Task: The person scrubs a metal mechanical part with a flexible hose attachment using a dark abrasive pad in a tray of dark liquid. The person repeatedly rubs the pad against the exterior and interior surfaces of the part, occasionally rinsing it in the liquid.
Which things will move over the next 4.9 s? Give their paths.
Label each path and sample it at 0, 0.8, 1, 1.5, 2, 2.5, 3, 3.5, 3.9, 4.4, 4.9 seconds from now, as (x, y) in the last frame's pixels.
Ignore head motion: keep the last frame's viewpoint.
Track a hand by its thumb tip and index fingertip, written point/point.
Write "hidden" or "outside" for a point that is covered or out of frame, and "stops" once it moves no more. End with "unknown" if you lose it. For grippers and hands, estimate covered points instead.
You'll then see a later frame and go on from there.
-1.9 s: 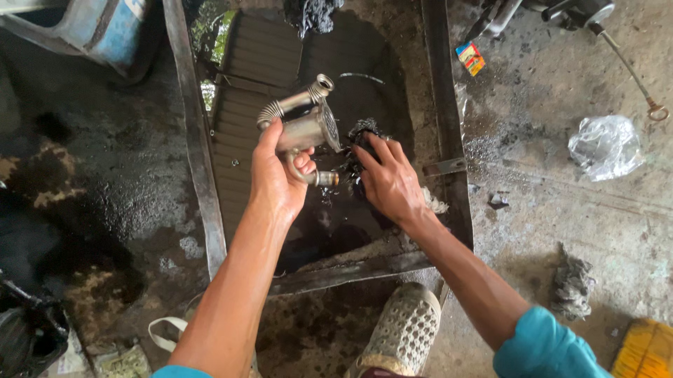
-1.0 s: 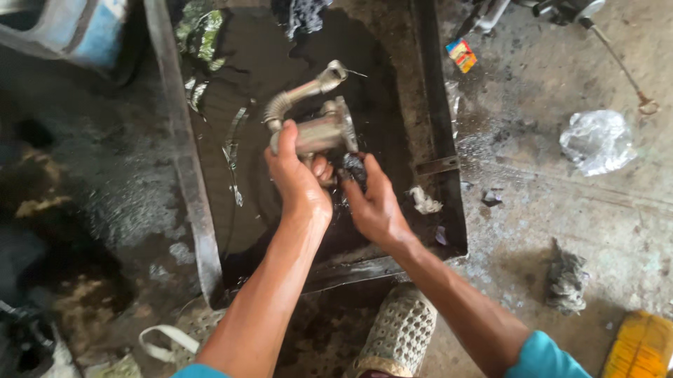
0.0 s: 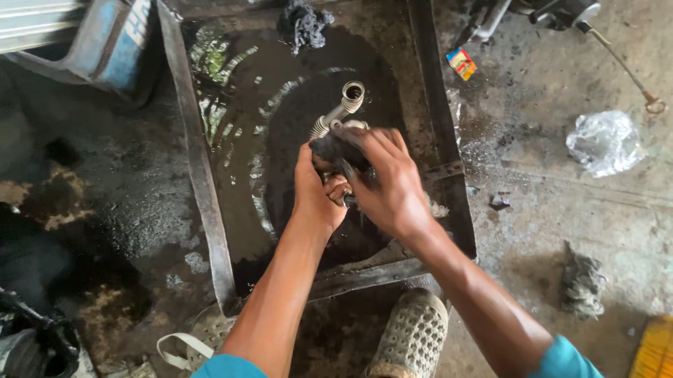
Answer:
metal cooler part with ribbed pipe: (330, 139) (327, 149) (330, 161) (316, 146) (330, 142) (318, 145) (330, 148) (332, 150) (332, 155) (318, 136) (316, 141)
dark scrubbing pad: (345, 152) (352, 156) (379, 141) (383, 151) (355, 135) (351, 138) (354, 135) (368, 132) (371, 155) (335, 148) (331, 152)
left hand: (308, 138)/(320, 161) (303, 147)/(320, 162) (300, 147)/(313, 166) (294, 132)/(309, 142) (305, 132)/(330, 140) (291, 137)/(303, 121) (320, 139)/(327, 139) (327, 134)/(328, 135) (317, 132)/(328, 143) (316, 141)/(320, 142) (311, 142)/(300, 140)
right hand: (352, 169)/(345, 131) (356, 164)/(352, 141) (382, 137)/(385, 118) (392, 170)/(387, 139) (359, 150)/(350, 118) (348, 153)/(350, 123) (360, 128)/(368, 130) (370, 166)/(371, 134) (377, 176)/(370, 148) (341, 168)/(336, 145) (339, 158)/(330, 140)

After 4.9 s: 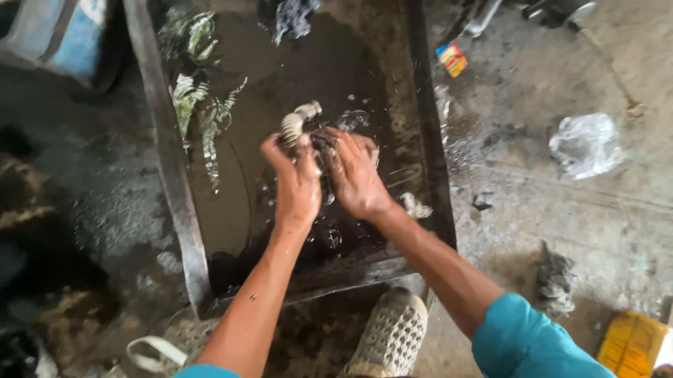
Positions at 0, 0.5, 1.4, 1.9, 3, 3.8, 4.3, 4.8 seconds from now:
metal cooler part with ribbed pipe: (308, 136) (352, 165) (326, 158) (324, 144) (301, 134) (313, 114) (296, 101) (309, 121)
dark scrubbing pad: (324, 149) (380, 119) (342, 128) (364, 95) (376, 102) (298, 117) (292, 136) (353, 89)
left hand: (303, 138)/(291, 135) (336, 175)/(371, 135) (324, 167)/(328, 139) (325, 161)/(318, 120) (312, 133)/(301, 120) (294, 94)/(315, 100) (258, 88)/(279, 82) (284, 102)/(291, 99)
right hand: (332, 155)/(323, 136) (375, 150)/(367, 124) (341, 130)/(348, 130) (364, 91)/(374, 97) (375, 116)/(364, 98) (315, 148)/(303, 102) (310, 171)/(290, 134) (364, 98)/(356, 68)

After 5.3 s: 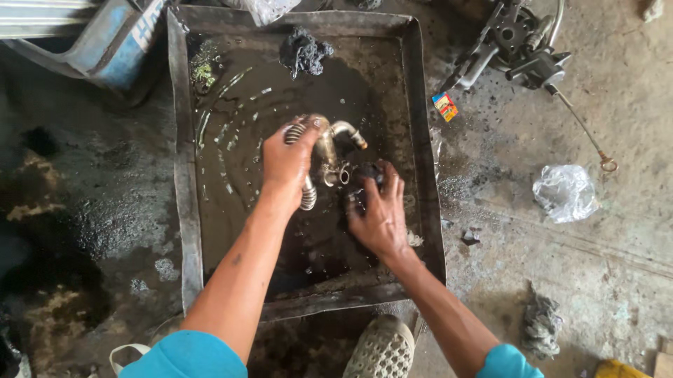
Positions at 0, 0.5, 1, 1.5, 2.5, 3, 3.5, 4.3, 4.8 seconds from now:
metal cooler part with ribbed pipe: (325, 150) (317, 148) (313, 154) (321, 149) (326, 159) (328, 164) (320, 161) (318, 150) (297, 155)
dark scrubbing pad: (367, 176) (349, 155) (331, 134) (337, 132) (340, 144) (349, 143) (362, 148) (343, 134) (359, 140)
left hand: (318, 126)/(318, 127) (304, 127)/(305, 120) (311, 129)/(307, 120) (313, 130)/(309, 120) (320, 121)/(305, 135) (330, 131)/(308, 144) (317, 134)/(299, 142) (310, 116)/(296, 132) (273, 120)/(267, 137)
right hand: (354, 202)/(364, 173) (358, 175)/(354, 145) (342, 164)/(331, 144) (345, 142)/(336, 124) (353, 160)/(351, 141) (352, 156)/(355, 146) (356, 178)/(354, 159) (345, 153)/(351, 142) (360, 157)/(367, 144)

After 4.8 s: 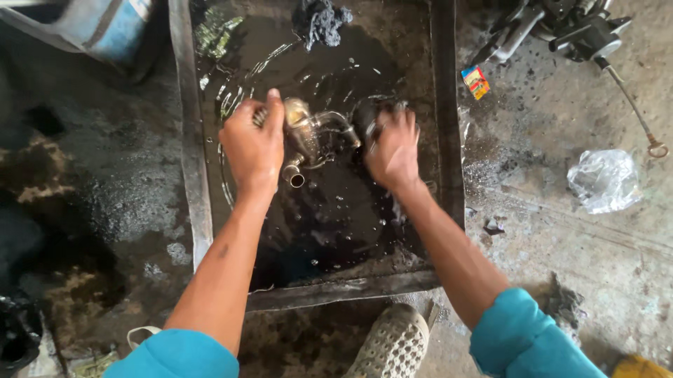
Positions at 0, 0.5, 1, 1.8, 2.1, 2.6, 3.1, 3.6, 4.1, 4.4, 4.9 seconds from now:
metal cooler part with ribbed pipe: (303, 132) (292, 128) (291, 126) (300, 135) (310, 139) (322, 131) (334, 134) (334, 127) (328, 121) (334, 122) (342, 39)
dark scrubbing pad: (372, 116) (344, 144) (326, 138) (337, 176) (410, 158) (359, 118) (345, 127) (365, 109) (407, 115) (402, 119) (383, 181)
left hand: (275, 92)/(270, 112) (283, 99)/(264, 102) (270, 105)/(262, 98) (227, 90)/(276, 96) (231, 114)/(302, 113) (253, 116)/(324, 104) (264, 115)/(331, 101) (279, 100)/(331, 105) (306, 89)/(330, 74) (298, 89)/(298, 79) (334, 31)/outside
right hand: (373, 135)/(381, 120) (359, 155)/(346, 130) (325, 161)/(299, 128) (354, 185)/(352, 161) (445, 156)/(408, 129) (379, 99)/(365, 79) (329, 108)/(351, 79) (365, 61)/(366, 80) (379, 98)/(382, 84) (376, 100)/(376, 95) (388, 159)/(384, 154)

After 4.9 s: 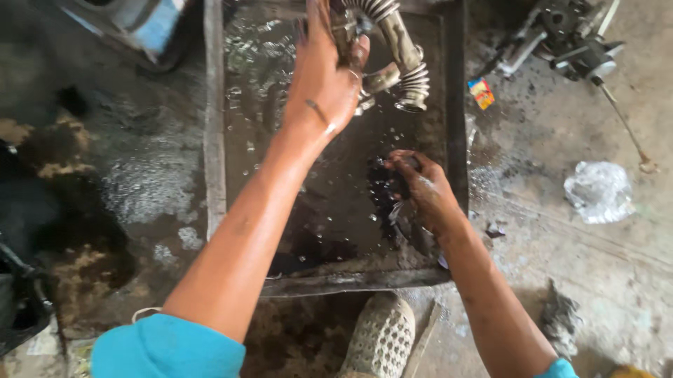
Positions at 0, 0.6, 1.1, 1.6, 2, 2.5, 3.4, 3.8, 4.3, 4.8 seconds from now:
metal cooler part with ribbed pipe: (368, 47) (390, 57) (300, 121) (304, 125) (317, 131) (308, 95) (297, 144) (292, 138) (312, 130) (315, 125)
dark scrubbing pad: (391, 181) (383, 169) (340, 172) (395, 155) (324, 125) (291, 128) (345, 126) (377, 130) (341, 127) (351, 147)
left hand: (362, 40)/outside (380, 51)/(364, 3) (277, 116)/(314, 122) (294, 116)/(313, 117) (311, 122)/(326, 118) (314, 113)/(346, 112) (268, 125)/(288, 124) (280, 118)/(276, 109) (288, 120)/(289, 103) (287, 128)/(283, 116)
right hand: (397, 160)/(392, 156) (369, 169)/(375, 148) (333, 203)/(333, 165) (439, 130)/(398, 120) (331, 98)/(321, 80) (300, 166)/(275, 126) (351, 151)/(342, 128) (364, 142)/(364, 112) (335, 126)/(346, 110) (336, 151)/(341, 132)

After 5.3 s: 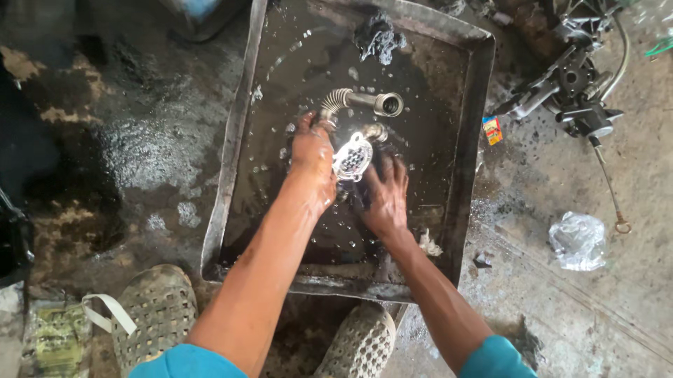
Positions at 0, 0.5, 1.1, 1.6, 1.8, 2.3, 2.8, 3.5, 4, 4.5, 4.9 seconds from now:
metal cooler part with ribbed pipe: (349, 145) (341, 156) (344, 159) (340, 158) (331, 155) (329, 157) (330, 158) (371, 129) (395, 143) (388, 84) (403, 91)
dark scrubbing pad: (381, 163) (432, 157) (430, 128) (417, 151) (375, 165) (425, 153) (408, 115) (439, 109) (454, 112) (440, 139) (434, 140)
left hand: (325, 126)/(325, 110) (320, 138)/(319, 124) (318, 130)/(307, 116) (312, 132)/(302, 120) (309, 140)/(303, 121) (302, 139)/(291, 123) (305, 135)/(294, 119) (349, 102)/(345, 82) (368, 127)/(357, 110) (391, 108)/(374, 37) (397, 125)/(413, 50)
right hand: (355, 192)/(363, 160) (431, 134)/(422, 126) (414, 135)/(406, 120) (402, 146)/(401, 131) (356, 189)/(366, 161) (421, 136)/(411, 119) (404, 123)/(400, 116) (415, 125)/(415, 91) (430, 138)/(436, 96) (416, 141)/(430, 106) (420, 150)/(429, 117)

